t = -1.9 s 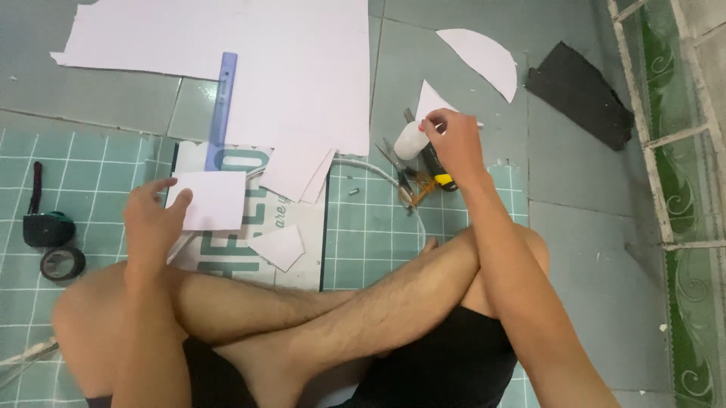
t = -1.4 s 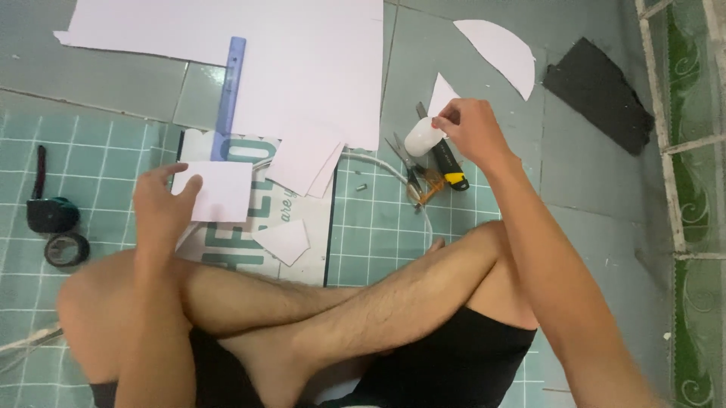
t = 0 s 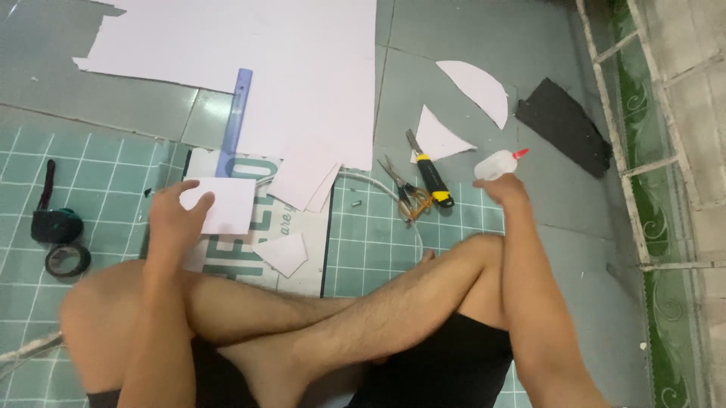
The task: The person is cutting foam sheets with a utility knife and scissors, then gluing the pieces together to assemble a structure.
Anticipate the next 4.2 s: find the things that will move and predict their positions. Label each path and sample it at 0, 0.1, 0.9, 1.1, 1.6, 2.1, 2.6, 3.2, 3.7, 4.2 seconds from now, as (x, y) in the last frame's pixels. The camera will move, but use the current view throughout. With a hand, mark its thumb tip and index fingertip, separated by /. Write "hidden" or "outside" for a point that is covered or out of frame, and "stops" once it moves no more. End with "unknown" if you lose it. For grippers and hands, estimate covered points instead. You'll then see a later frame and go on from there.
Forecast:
black and yellow utility knife: (431, 177) (431, 177) (396, 158) (382, 166) (377, 172) (356, 184) (344, 201) (315, 234) (299, 253) (300, 257)
white rectangular foam piece: (221, 205) (222, 204) (216, 205) (225, 204) (212, 201) (282, 234) (285, 244) (281, 245) stops
left hand: (208, 190)/(193, 180) (209, 188)/(195, 178) (221, 194)/(207, 184) (217, 200)/(203, 192) (249, 215)/(188, 180) (283, 277)/(287, 200) (280, 281)/(275, 213) (335, 289)/(295, 258) (337, 286)/(295, 268) (334, 284)/(294, 272)
right hand: (469, 182)/(496, 182) (459, 182)/(485, 184) (395, 151)/(393, 160) (378, 156)/(380, 172) (374, 164)/(372, 176) (352, 182)/(361, 199) (340, 208)/(355, 214) (320, 238)/(327, 244) (309, 259)/(310, 254) (317, 263)/(318, 259)

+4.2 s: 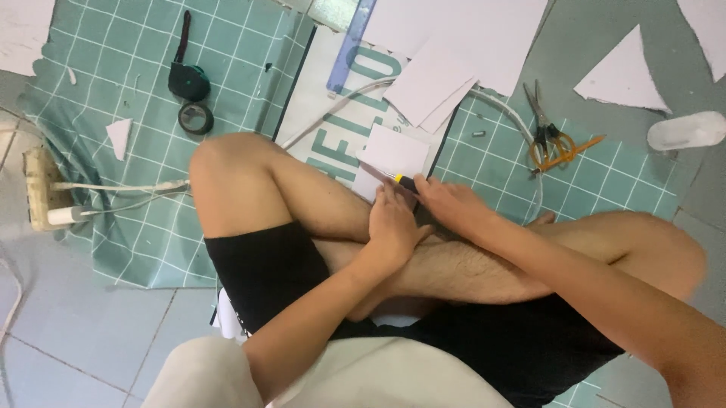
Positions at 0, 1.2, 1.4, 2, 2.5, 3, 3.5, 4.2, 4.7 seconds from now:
black and yellow utility knife: (407, 184) (433, 187) (436, 189) (453, 190) (461, 188) (416, 163) (405, 146) (403, 173) (403, 172)
white rectangular foam piece: (391, 162) (391, 162) (394, 161) (392, 172) (390, 162) (388, 160) (380, 164) stops
left hand: (439, 227)/(397, 197) (436, 231)/(394, 194) (408, 222)/(382, 200) (374, 206)/(400, 132) (414, 223)/(394, 181) (441, 219)/(405, 184) (435, 226)/(413, 189) (428, 223)/(406, 188) (427, 222)/(406, 186)
right hand: (424, 195)/(426, 191) (447, 203)/(450, 195) (450, 205)/(454, 199) (469, 205)/(473, 198) (469, 198)/(474, 196) (422, 170)/(427, 171) (406, 156)/(409, 158) (409, 179)/(409, 171) (410, 177)/(409, 170)

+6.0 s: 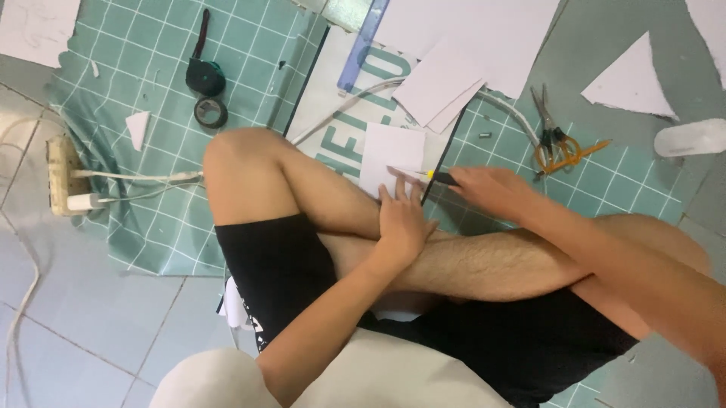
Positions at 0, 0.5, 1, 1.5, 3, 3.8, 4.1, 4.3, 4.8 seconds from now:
black and yellow utility knife: (442, 178) (460, 177) (474, 184) (454, 174) (446, 175) (514, 173) (513, 165) (511, 157) (444, 151)
left hand: (441, 221)/(417, 186) (440, 218)/(417, 183) (439, 217)/(416, 181) (439, 213)/(417, 181) (441, 215)/(418, 181) (442, 214)/(420, 177) (440, 210)/(424, 175) (405, 153)/(402, 117) (384, 143)/(373, 124)
right hand: (454, 187)/(455, 177) (473, 187)/(476, 180) (488, 194)/(494, 189) (457, 185)/(468, 188) (458, 183)/(459, 175) (518, 181)/(530, 188) (512, 175)/(535, 186) (511, 165)/(527, 177) (443, 161)/(444, 169)

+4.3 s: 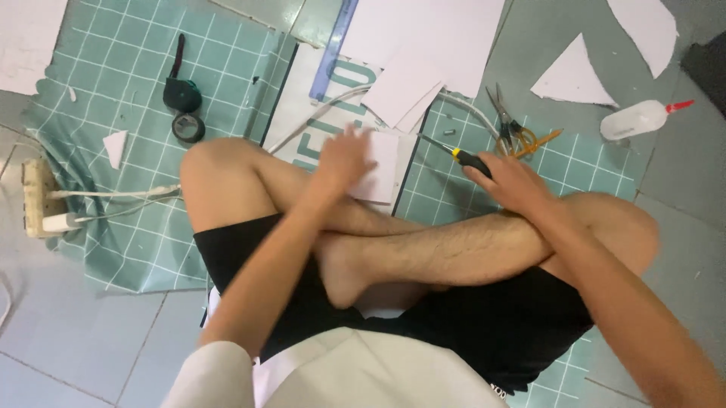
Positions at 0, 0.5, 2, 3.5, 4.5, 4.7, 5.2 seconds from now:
black and yellow utility knife: (468, 160) (396, 143) (451, 134) (495, 116) stops
white rectangular foam piece: (374, 167) (371, 176) (390, 124) (421, 164) (404, 162) (407, 151) (411, 142)
left hand: (374, 164)/(368, 131) (354, 156)/(343, 140) (351, 135)/(346, 139) (412, 142)/(414, 142) (406, 135)/(383, 125) (400, 129)/(372, 118) (387, 125)/(376, 98)
right hand: (469, 167)/(485, 178) (408, 167)/(410, 175) (461, 152)/(474, 154) (430, 152)/(421, 164) (403, 160)/(413, 167) (423, 150)/(431, 155) (432, 143)/(433, 142)

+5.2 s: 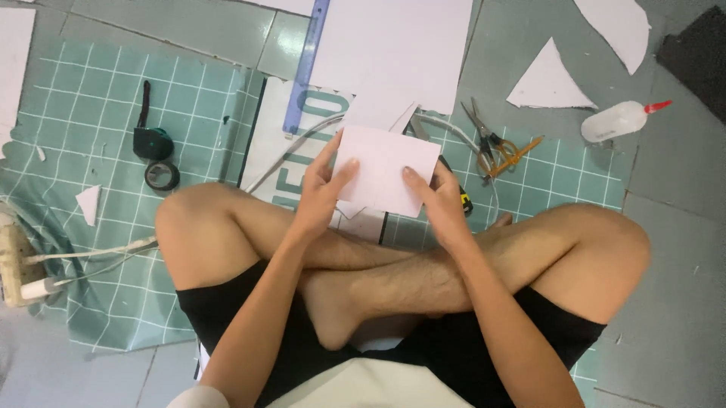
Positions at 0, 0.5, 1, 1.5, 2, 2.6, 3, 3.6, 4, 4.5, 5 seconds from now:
white rectangular foam piece: (385, 171) (383, 184) (379, 184) (387, 187) (382, 186) (390, 184) (376, 177) (366, 166) (348, 159) (392, 156) (392, 156)
white rectangular foam piece: hidden hidden hidden hidden hidden hidden hidden (408, 172) (432, 148) stops
left hand: (357, 159)/(344, 129) (382, 175)/(392, 162) (370, 177)/(384, 174) (380, 192)/(395, 188) (383, 200)/(387, 173) (404, 184)/(377, 152) (372, 175)/(353, 151) (367, 162)/(354, 142) (352, 164)/(322, 146) (364, 176)/(346, 147) (144, 242)/(136, 219)
right hand: (406, 172)/(409, 167) (389, 178)/(387, 176) (385, 184)/(388, 180) (392, 184)/(395, 186) (395, 181)/(393, 186) (402, 169)/(400, 173) (399, 173)/(409, 180) (410, 162)/(416, 160) (438, 164)/(438, 154) (415, 168)/(417, 155) (312, 167)/(311, 145)

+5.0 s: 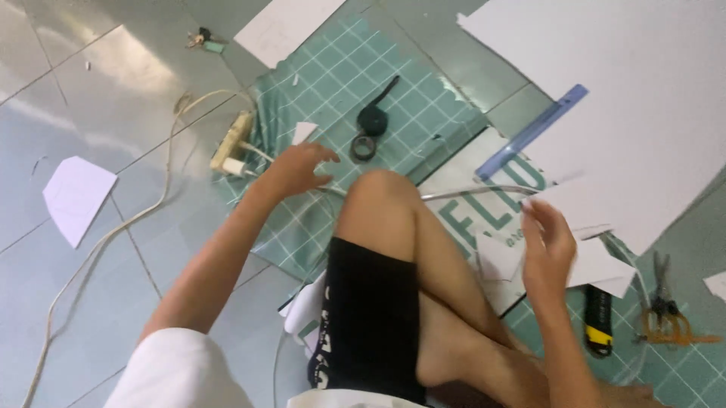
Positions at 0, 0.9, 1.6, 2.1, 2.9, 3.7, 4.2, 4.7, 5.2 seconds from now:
white power cord with taped end: (471, 190) (397, 160) (420, 164) (424, 169) (419, 162) (595, 175) (680, 287) (675, 334) (648, 285)
angular white foam offcut: (576, 207) (576, 207) (576, 207) (576, 207) (576, 207) (576, 207) (590, 225) (598, 229) (616, 227)
left hand: (328, 178)/(334, 159) (327, 158)/(331, 145) (389, 153)/(402, 121) (363, 117)/(393, 109) (398, 163)/(401, 125) (319, 95)/(368, 80) (419, 189)/(494, 185) (536, 264)/(602, 269) (606, 291)/(624, 227)
right hand: (522, 218)/(531, 202) (377, 156)/(393, 151) (415, 163)/(414, 156) (420, 164)/(419, 160) (414, 153)/(414, 150) (590, 166)/(585, 164) (700, 315)/(725, 295) outside outside

